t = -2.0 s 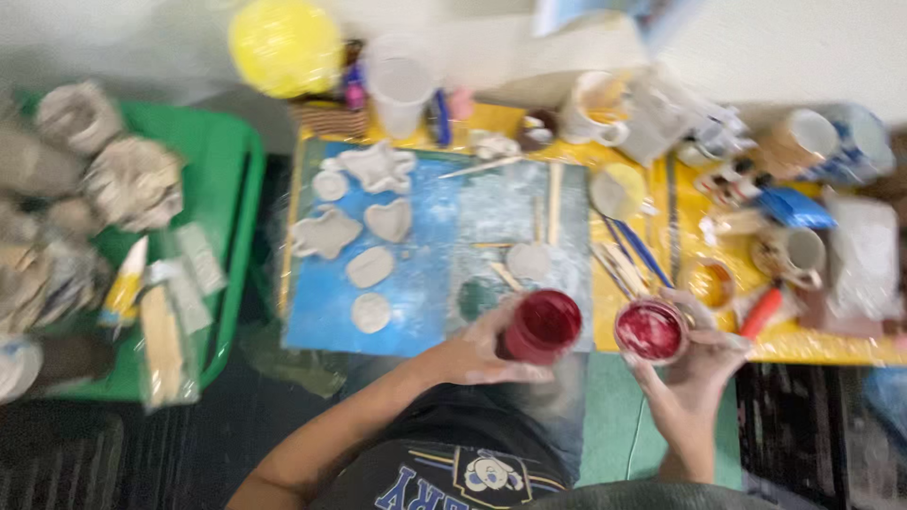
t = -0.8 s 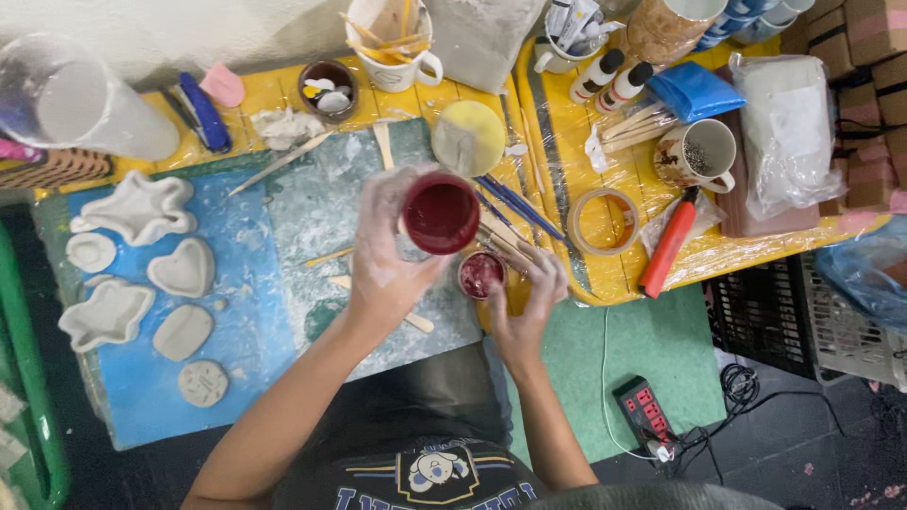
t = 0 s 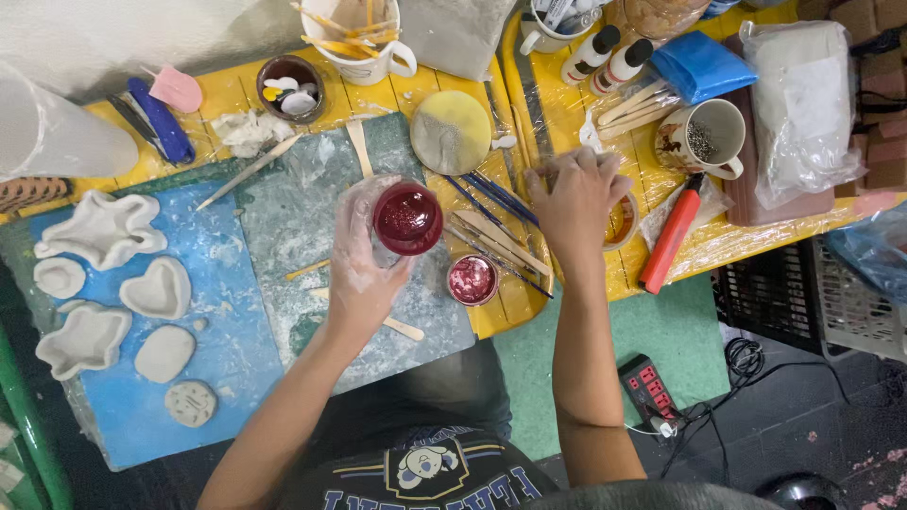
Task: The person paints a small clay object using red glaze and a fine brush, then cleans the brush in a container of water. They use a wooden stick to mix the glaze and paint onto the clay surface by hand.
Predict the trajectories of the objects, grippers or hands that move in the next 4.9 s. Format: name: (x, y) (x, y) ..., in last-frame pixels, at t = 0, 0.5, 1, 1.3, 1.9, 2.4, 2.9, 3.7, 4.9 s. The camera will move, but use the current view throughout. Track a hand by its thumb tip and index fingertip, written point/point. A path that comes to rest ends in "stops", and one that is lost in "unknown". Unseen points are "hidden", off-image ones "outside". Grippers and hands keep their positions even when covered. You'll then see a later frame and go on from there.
red glaze jar: (407, 220) (430, 194) (430, 176) (419, 165) (409, 171) (427, 152) (328, 238) (260, 242) (260, 242)
yellow-handled fine brush: hidden (533, 173) (560, 199) (596, 217) (582, 225) (563, 244) (557, 250) (481, 280) (515, 280)
left hand: (418, 246)/(388, 183) (441, 225)/(415, 163) (448, 208)/(413, 146) (439, 191)/(401, 136) (424, 205)/(388, 143) (453, 182)/(406, 111) (367, 264)/(296, 215) (336, 304)/(228, 290) (408, 329)/(416, 325)
right hand: (528, 177)/(542, 173) (536, 212)/(531, 210) (557, 233)/(546, 220) (597, 220)/(590, 213) (568, 235)/(565, 228) (555, 243)/(551, 236) (575, 264)/(576, 247) (494, 293)/(496, 274) (541, 271)/(528, 272)

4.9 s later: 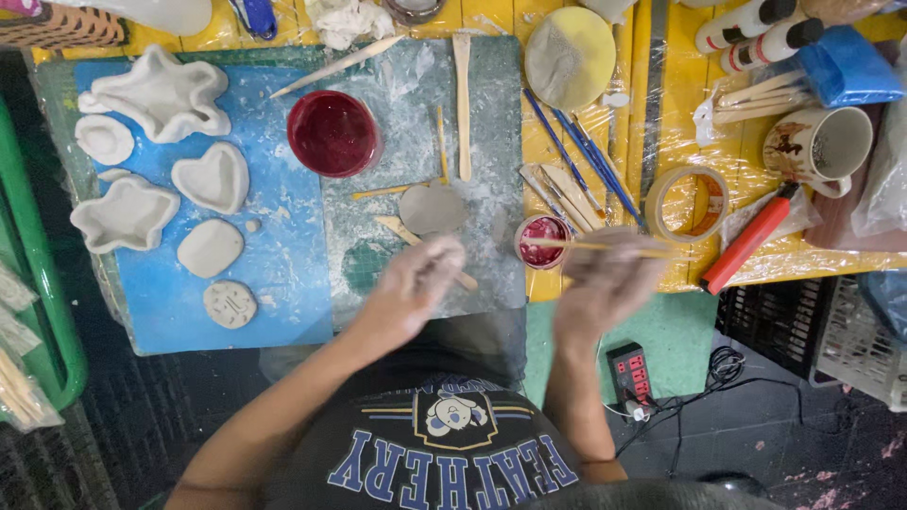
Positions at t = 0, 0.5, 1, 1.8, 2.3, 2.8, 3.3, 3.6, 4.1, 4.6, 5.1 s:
yellow-handled fine brush: (598, 246) (607, 260) (608, 270) (595, 247) (574, 242) (552, 245) (505, 243) (435, 252) (390, 256) stops
left hand: (465, 270)/(471, 267) (512, 266)/(516, 249) (524, 260)/(533, 244) (512, 236)/(521, 223) (490, 234)/(502, 215) (463, 236)/(479, 226) (412, 250)/(428, 238) (358, 257)/(371, 251) (310, 270)/(329, 256) (304, 272)/(322, 262) (306, 277)/(318, 267)
right hand: (634, 244)/(614, 242) (633, 266)/(628, 257) (627, 287)/(633, 266) (609, 254)/(614, 238) (586, 253)/(593, 235) (566, 252)/(566, 234) (520, 250)/(530, 227) (445, 250)/(444, 228) (408, 262)/(413, 239) (394, 270)/(400, 246) (402, 264)/(412, 235)

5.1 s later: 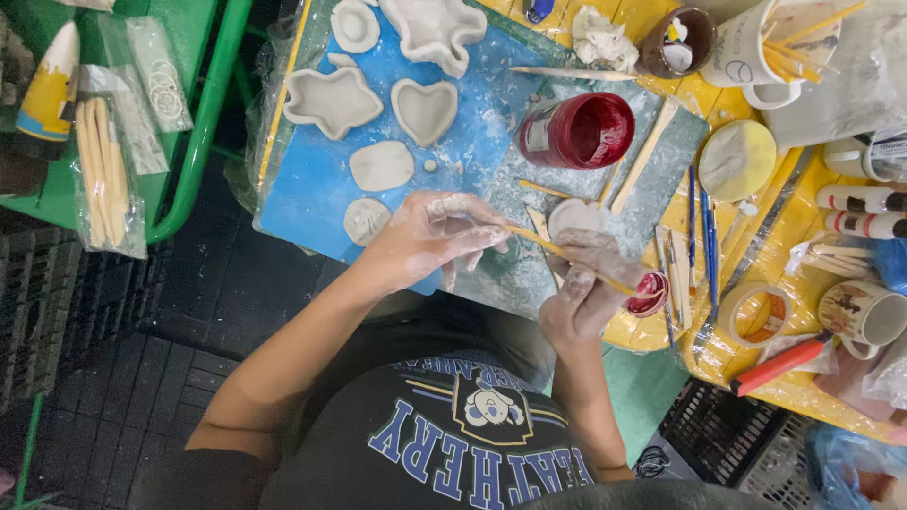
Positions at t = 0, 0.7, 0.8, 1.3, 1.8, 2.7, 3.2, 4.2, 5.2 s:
yellow-handled fine brush: (572, 259) (580, 256) (579, 255) (582, 253) (581, 257) (577, 253) (576, 255) (547, 253) (560, 249)
left hand: (496, 238)/(501, 233) (500, 242)/(511, 231) (501, 239)/(513, 228) (495, 247)/(510, 227) (497, 246)/(497, 235) (482, 261)/(495, 245) (477, 264)/(494, 258) (478, 252)/(470, 245) (470, 248)/(483, 238)
right hand: (582, 270)/(591, 248) (595, 265)/(598, 250) (592, 263)/(595, 247) (598, 262)/(600, 244) (595, 266)/(593, 252) (634, 270)/(597, 249) (622, 256)/(596, 251) (571, 263)/(563, 247) (601, 288)/(583, 245)

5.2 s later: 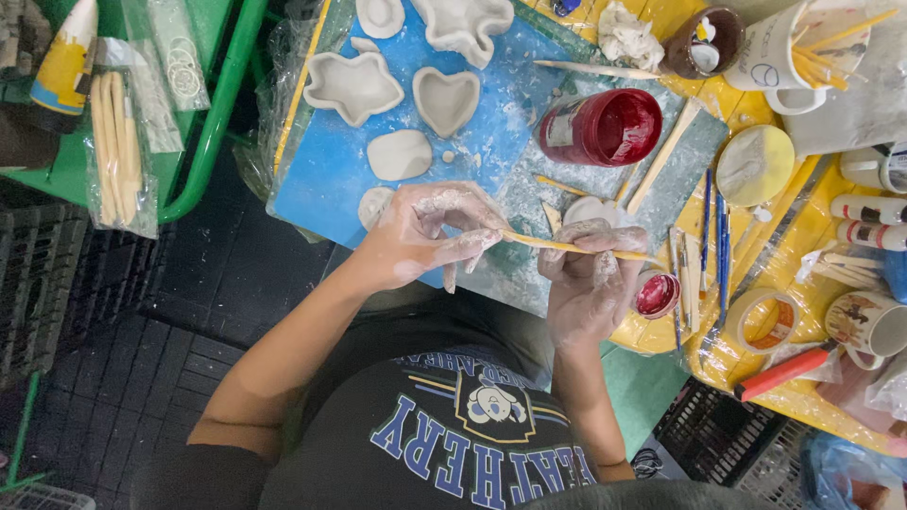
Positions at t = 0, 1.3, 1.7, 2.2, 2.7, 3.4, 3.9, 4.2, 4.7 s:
yellow-handled fine brush: (577, 248) (582, 244) (582, 250) (573, 249) (572, 240) (570, 242) (570, 232) (562, 233) (581, 237)
left hand: (484, 244)/(498, 234) (492, 241)/(499, 228) (499, 241)/(499, 228) (507, 246)/(493, 231) (501, 246)/(494, 225) (502, 237)/(494, 224) (506, 235)/(495, 224) (512, 238)/(494, 221) (498, 237)/(511, 223)
right hand: (619, 290)/(599, 245) (625, 281)/(601, 242) (618, 294)/(599, 247) (612, 285)/(590, 246) (606, 254)/(590, 243) (610, 279)/(590, 243) (613, 256)/(588, 238) (596, 245)/(583, 233) (621, 243)/(601, 239)

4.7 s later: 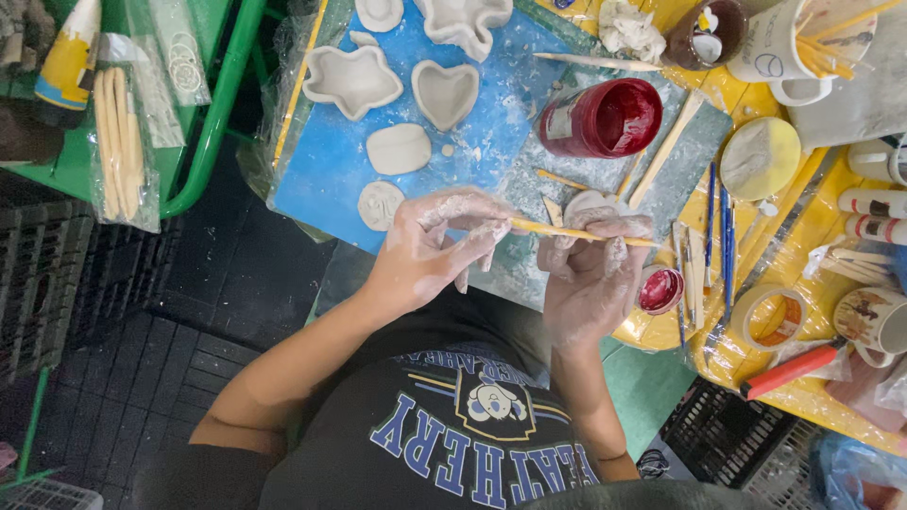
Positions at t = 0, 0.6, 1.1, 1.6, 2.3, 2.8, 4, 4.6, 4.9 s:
yellow-handled fine brush: (581, 235) (586, 240) (590, 240) (583, 242) (592, 241) (587, 243) (572, 251) (565, 249) (568, 245)
left hand: (498, 235)/(510, 221) (499, 237)/(513, 222) (494, 251)/(509, 239) (497, 280)/(502, 271) (498, 264)/(508, 255) (495, 258)/(507, 247) (508, 265)/(503, 247) (500, 264)/(495, 248) (494, 257)/(508, 241)
right hand: (621, 242)/(602, 238) (631, 255)/(606, 242) (659, 269)/(615, 238) (632, 238)/(598, 228) (633, 234)/(617, 229) (633, 249)/(599, 240) (586, 253)/(560, 243) (575, 252)/(548, 241) (588, 250)/(560, 236)

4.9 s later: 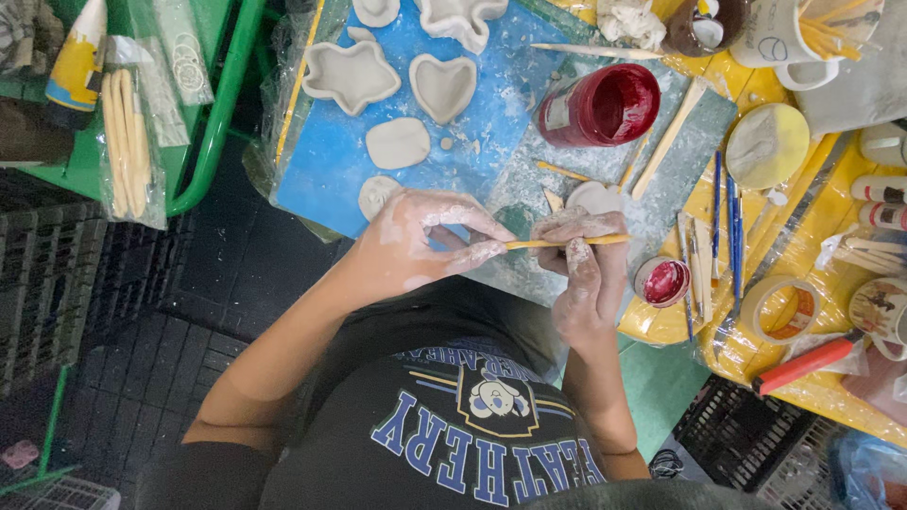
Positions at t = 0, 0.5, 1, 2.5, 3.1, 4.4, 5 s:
yellow-handled fine brush: (567, 242) (569, 241) (557, 246) (546, 256) (557, 249) (550, 260) (544, 263)
left hand: (492, 255)/(506, 238) (494, 253)/(510, 234) (498, 243)/(511, 224) (480, 251)/(492, 223) (468, 249)/(483, 218) (477, 221)/(497, 209) (482, 232)/(489, 212)
right hand: (587, 247)/(559, 234) (590, 244)/(574, 233) (574, 263)/(572, 242) (570, 260)/(560, 250) (595, 243)/(581, 241) (584, 286)/(586, 253) (569, 287)/(571, 263)

